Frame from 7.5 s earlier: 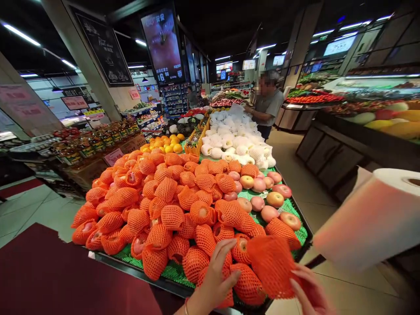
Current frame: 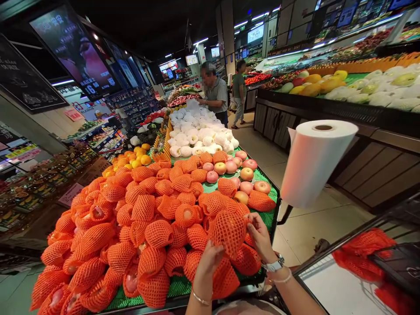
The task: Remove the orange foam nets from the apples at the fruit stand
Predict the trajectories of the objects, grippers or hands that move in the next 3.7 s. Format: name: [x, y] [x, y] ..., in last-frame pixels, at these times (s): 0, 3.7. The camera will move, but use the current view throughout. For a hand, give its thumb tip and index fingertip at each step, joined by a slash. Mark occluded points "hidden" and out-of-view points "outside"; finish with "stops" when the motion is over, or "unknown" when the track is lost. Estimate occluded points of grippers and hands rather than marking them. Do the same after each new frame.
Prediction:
apple in orange foam net: [228, 233] [236, 226]
left hand: [223, 239]/[224, 241] [232, 222]/[234, 212]

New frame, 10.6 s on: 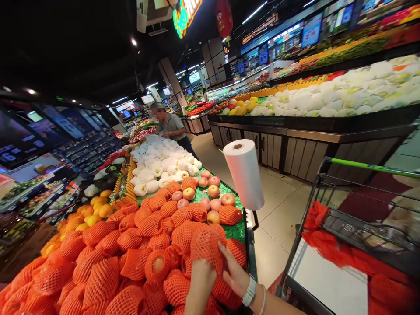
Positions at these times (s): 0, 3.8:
orange foam net: [207, 246] [301, 243]
left hand: [208, 269]/[214, 279] [209, 263]/[213, 250]
right hand: [222, 243]/[211, 242] [306, 242]/[302, 247]

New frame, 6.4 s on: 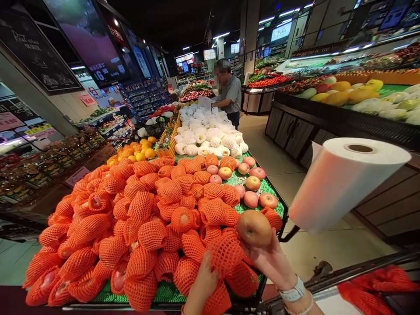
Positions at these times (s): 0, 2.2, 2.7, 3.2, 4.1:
orange foam net: [225, 253] [213, 254] [211, 253] [221, 253] [247, 261]
yellow-brown apple: [254, 228] [220, 245] [218, 247] [223, 249] [251, 257]
right hand: [271, 226]/[245, 225] [238, 264]/[236, 271] [224, 266]/[234, 267] [246, 251]/[243, 256] [269, 255]/[252, 241]

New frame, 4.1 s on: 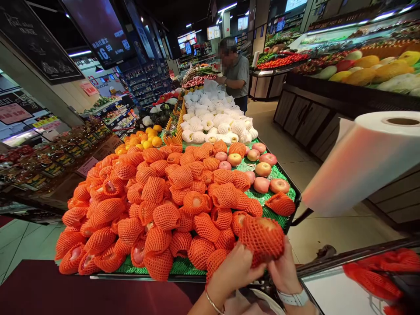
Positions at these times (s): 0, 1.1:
orange foam net: [260, 240] [268, 232]
left hand: [262, 267]/[260, 246] [258, 234]/[248, 218]
right hand: [282, 234]/[263, 222] [269, 235]/[275, 217]

